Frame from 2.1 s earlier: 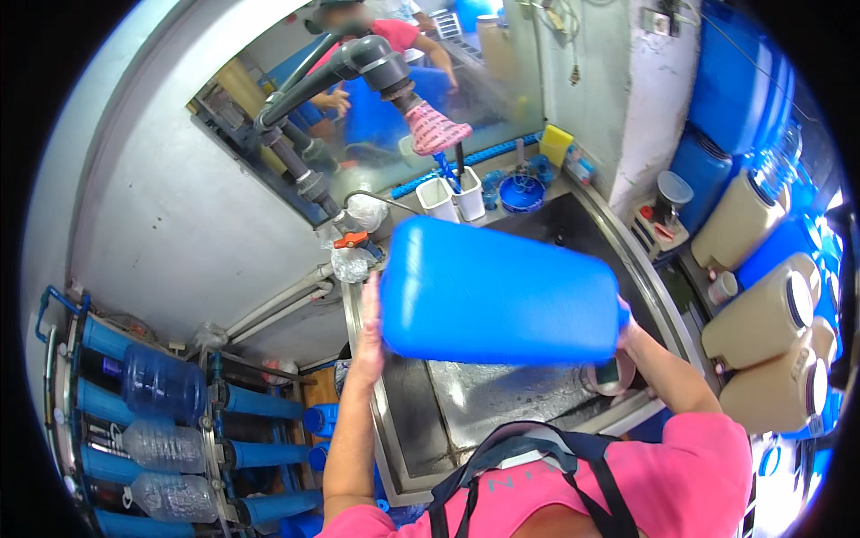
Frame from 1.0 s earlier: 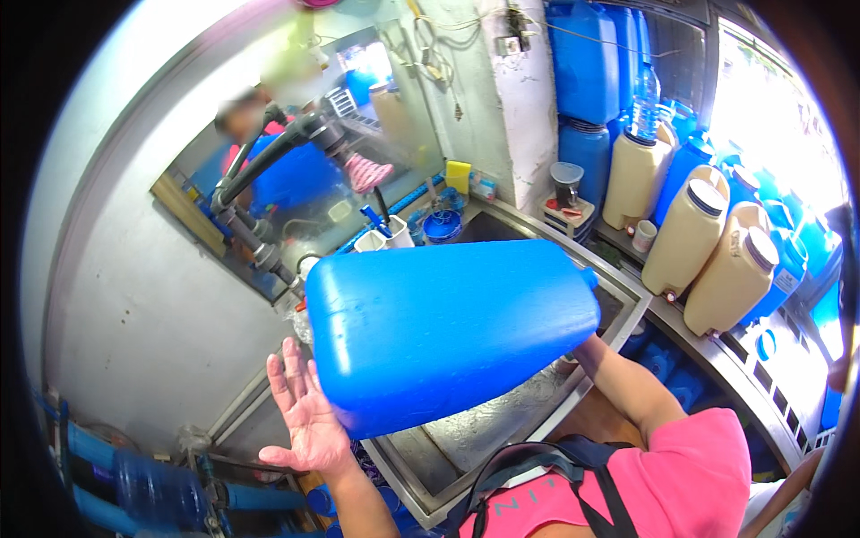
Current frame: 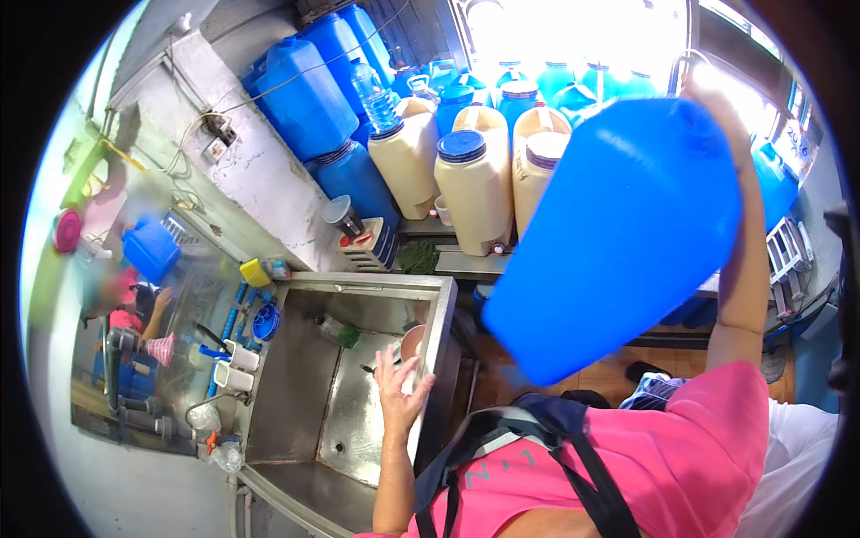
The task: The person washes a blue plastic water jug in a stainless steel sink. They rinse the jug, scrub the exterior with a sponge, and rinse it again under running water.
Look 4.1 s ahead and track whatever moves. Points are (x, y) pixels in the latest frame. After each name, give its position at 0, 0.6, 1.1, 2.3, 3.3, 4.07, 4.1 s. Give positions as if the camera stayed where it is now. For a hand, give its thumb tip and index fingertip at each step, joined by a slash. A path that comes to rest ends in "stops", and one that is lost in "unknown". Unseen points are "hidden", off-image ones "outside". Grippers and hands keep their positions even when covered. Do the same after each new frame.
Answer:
large blue plastic water jug: (618, 235) (645, 223) (627, 205) (430, 283) stops
large round blue lid: (266, 320) (266, 320) (266, 320) (266, 320) (344, 429) (338, 450) (339, 450)
left hand: (428, 380)/(415, 359) (425, 369)/(401, 369) (421, 369)/(403, 371) (364, 463)/(354, 454) (348, 448)/(331, 430) (339, 458)/(320, 452) (341, 459)/(321, 452)
right hand: (684, 85)/(671, 98) (647, 162)/(656, 182) (622, 141)/(630, 147) (326, 383)/(306, 358) (365, 412)/(349, 410) (363, 324)/(358, 319) (358, 338)/(351, 332)

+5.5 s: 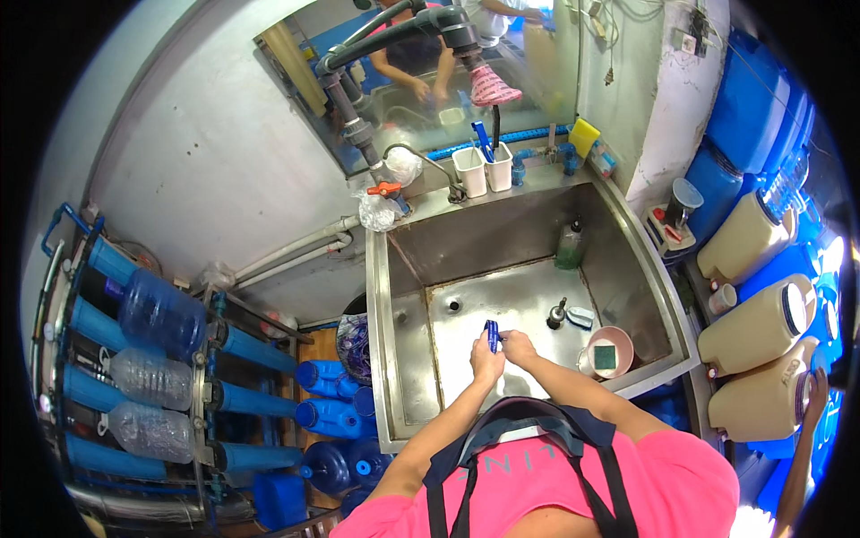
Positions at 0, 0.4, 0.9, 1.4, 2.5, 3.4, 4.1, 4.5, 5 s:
large round blue lid: (492, 336) (490, 325) (487, 304) (486, 334) (360, 304) (473, 235) (550, 180) stops
small blue cap: hidden hidden hidden hidden hidden hidden hidden (441, 283) (476, 306)
small knife: hidden hidden (516, 283) hidden (456, 296) (495, 299) (485, 272) (479, 258) (489, 283)
long purple plastic seal strip: (493, 336) (494, 326) (466, 294) (469, 319) (395, 291) (338, 290) hidden hidden hidden
left hand: (493, 352)/(490, 335) (490, 344)/(490, 322) (486, 317)/(477, 295) (487, 336)/(485, 316) (322, 304)/(329, 285) (308, 311)/(312, 308) (340, 317)/(329, 319) (429, 274)/(434, 260) (480, 298)/(486, 292)
right hand: (505, 346)/(497, 337) (497, 329)/(490, 327) (510, 295)/(511, 297) (494, 307)/(496, 302) (440, 290)/(434, 292) (478, 266)/(486, 254) (552, 195)/(551, 184) (461, 273)/(466, 267) (481, 297)/(486, 300)

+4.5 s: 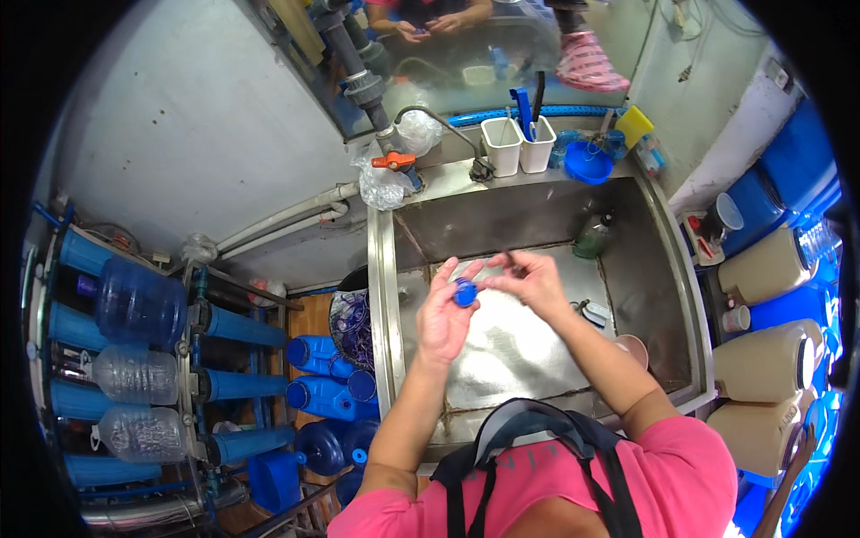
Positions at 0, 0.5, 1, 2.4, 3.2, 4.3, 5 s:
small blue cap: (464, 292) (507, 329) (504, 343) (483, 333) (462, 368) hidden (473, 335)
small knife: (513, 265) (524, 300) (516, 340) (504, 328) (515, 285) (674, 263) hidden
small purple plastic seal: hidden hidden (505, 345) (478, 337) (510, 307) hidden hidden
left hand: (451, 282)/(455, 259) (515, 322)/(519, 311) (512, 361)/(510, 315) (491, 338)/(481, 324) (474, 345)/(465, 352) (330, 303)/(322, 308) (492, 322)/(494, 329)
right hand: (491, 283)/(495, 273) (513, 316)/(517, 319) (520, 351)/(525, 343) (501, 337)/(496, 324) (508, 307)/(511, 308) (673, 268)/(675, 261) (590, 214)/(586, 203)

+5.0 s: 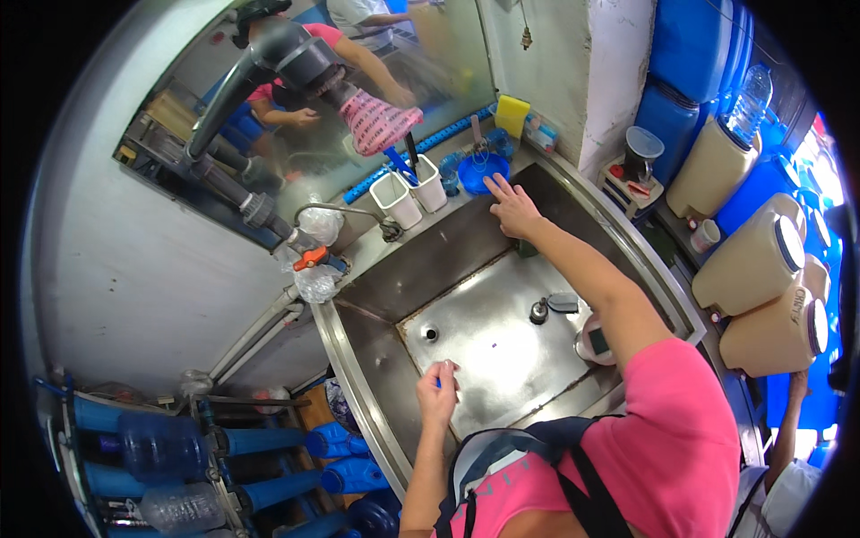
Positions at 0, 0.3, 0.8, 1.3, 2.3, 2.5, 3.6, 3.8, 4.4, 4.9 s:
large round blue lid: (482, 172) (483, 214) (505, 380) (495, 389) (473, 352) (460, 359) (472, 335) (463, 344) (392, 297) (477, 295)
small blue cap: (438, 382) (452, 403) hidden hidden hidden (464, 377) hidden hidden hidden hidden
yellow and green sponge: (598, 342) (598, 342) (602, 349) (606, 357) (472, 312) (484, 335) (476, 368) (527, 344) hidden hidden
left hand: (449, 364)/(456, 369) (449, 386)/(451, 378) (500, 368)/(506, 370) (469, 382)/(479, 376) (428, 345)/(453, 329) (432, 346)/(465, 351) (452, 348)/(452, 359) (448, 336)/(438, 340) (382, 292)/(372, 291) (459, 293)/(458, 284)
right hand: (508, 219)/(501, 211) (486, 243)/(477, 233) (591, 373)/(591, 365) (610, 367)/(613, 363) (456, 297)/(457, 298) (458, 323)/(469, 324) (477, 364)/(472, 360) (531, 349)/(523, 343) (481, 341)/(468, 318) (448, 269)/(448, 277)

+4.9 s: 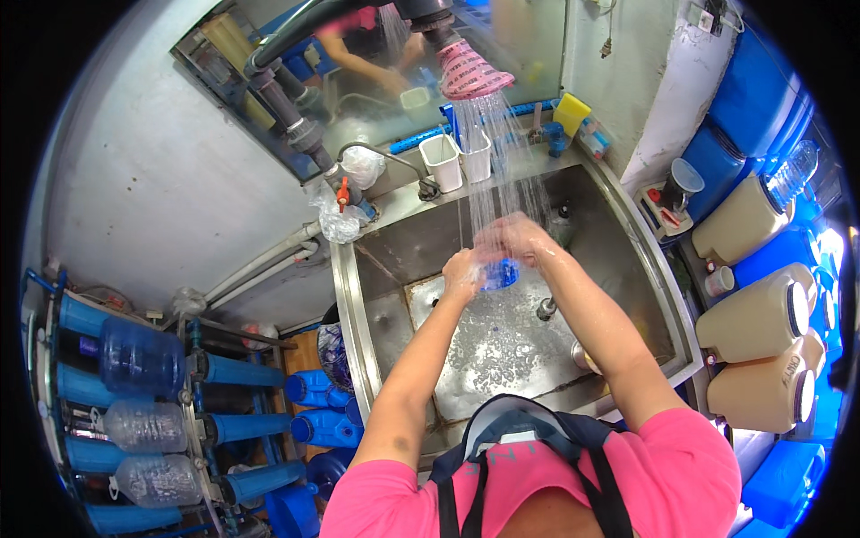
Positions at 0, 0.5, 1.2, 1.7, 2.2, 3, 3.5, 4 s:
large round blue lid: (497, 273) (492, 265) (510, 279) (469, 257) (487, 275) (538, 302) (546, 307) (520, 271)
small blue cap: hidden hidden hidden (477, 304) (490, 310) (497, 280) (493, 266) (517, 232)
left hand: (480, 267)/(480, 259) (483, 270)/(487, 257) (472, 254)/(494, 255) (465, 292)/(473, 287) (488, 283)/(495, 288) (487, 260)/(499, 268) (474, 240)/(500, 255) (510, 281)/(505, 264)
right hand: (481, 238)/(477, 246) (480, 230)/(458, 230) (497, 238)/(512, 246) (489, 285)/(479, 268) (525, 306)/(508, 304) (510, 267)/(505, 269) (519, 287)/(497, 274) (509, 231)/(515, 235)

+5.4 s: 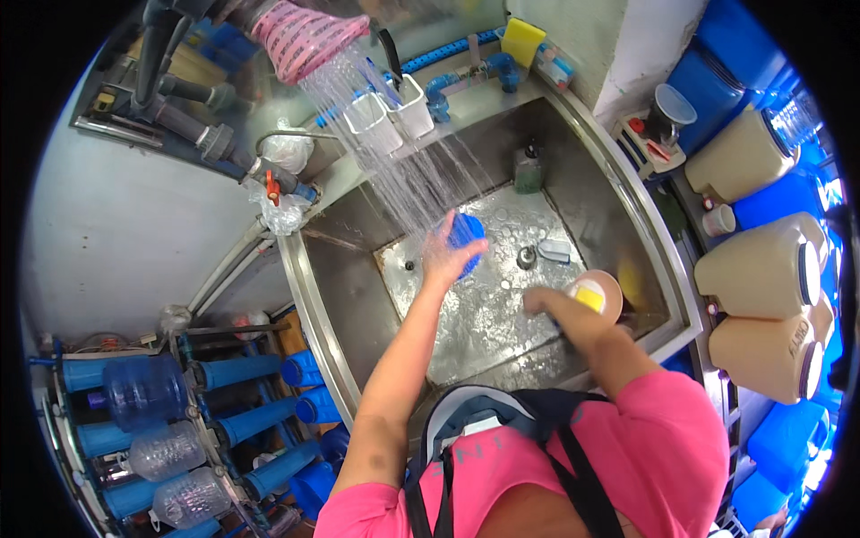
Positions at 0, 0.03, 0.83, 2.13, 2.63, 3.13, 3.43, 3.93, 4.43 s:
large round blue lid: (465, 243) (464, 242) (409, 304) (431, 222) (521, 289) (515, 249) (518, 246) (519, 245) (539, 249)
metal tap lever: (474, 50) (474, 50) (474, 50) (474, 50) (474, 50) (472, 44) (465, 71) (472, 43) (468, 69)
left hand: (469, 225)/(452, 212) (469, 226)/(451, 212) (396, 282)/(409, 282) (275, 173)/(292, 176) (290, 180)/(292, 194) (504, 66)/(488, 53) (448, 64)/(446, 63) (502, 55)/(484, 45) (461, 58)/(451, 66)
right hand: (525, 311)/(531, 309) (529, 318)/(532, 314) (488, 284)/(484, 262) (461, 227)/(451, 198) (526, 283)/(521, 268) (522, 247)/(526, 235) (530, 246)/(532, 235) (533, 245)/(535, 233) (550, 248)/(548, 237)

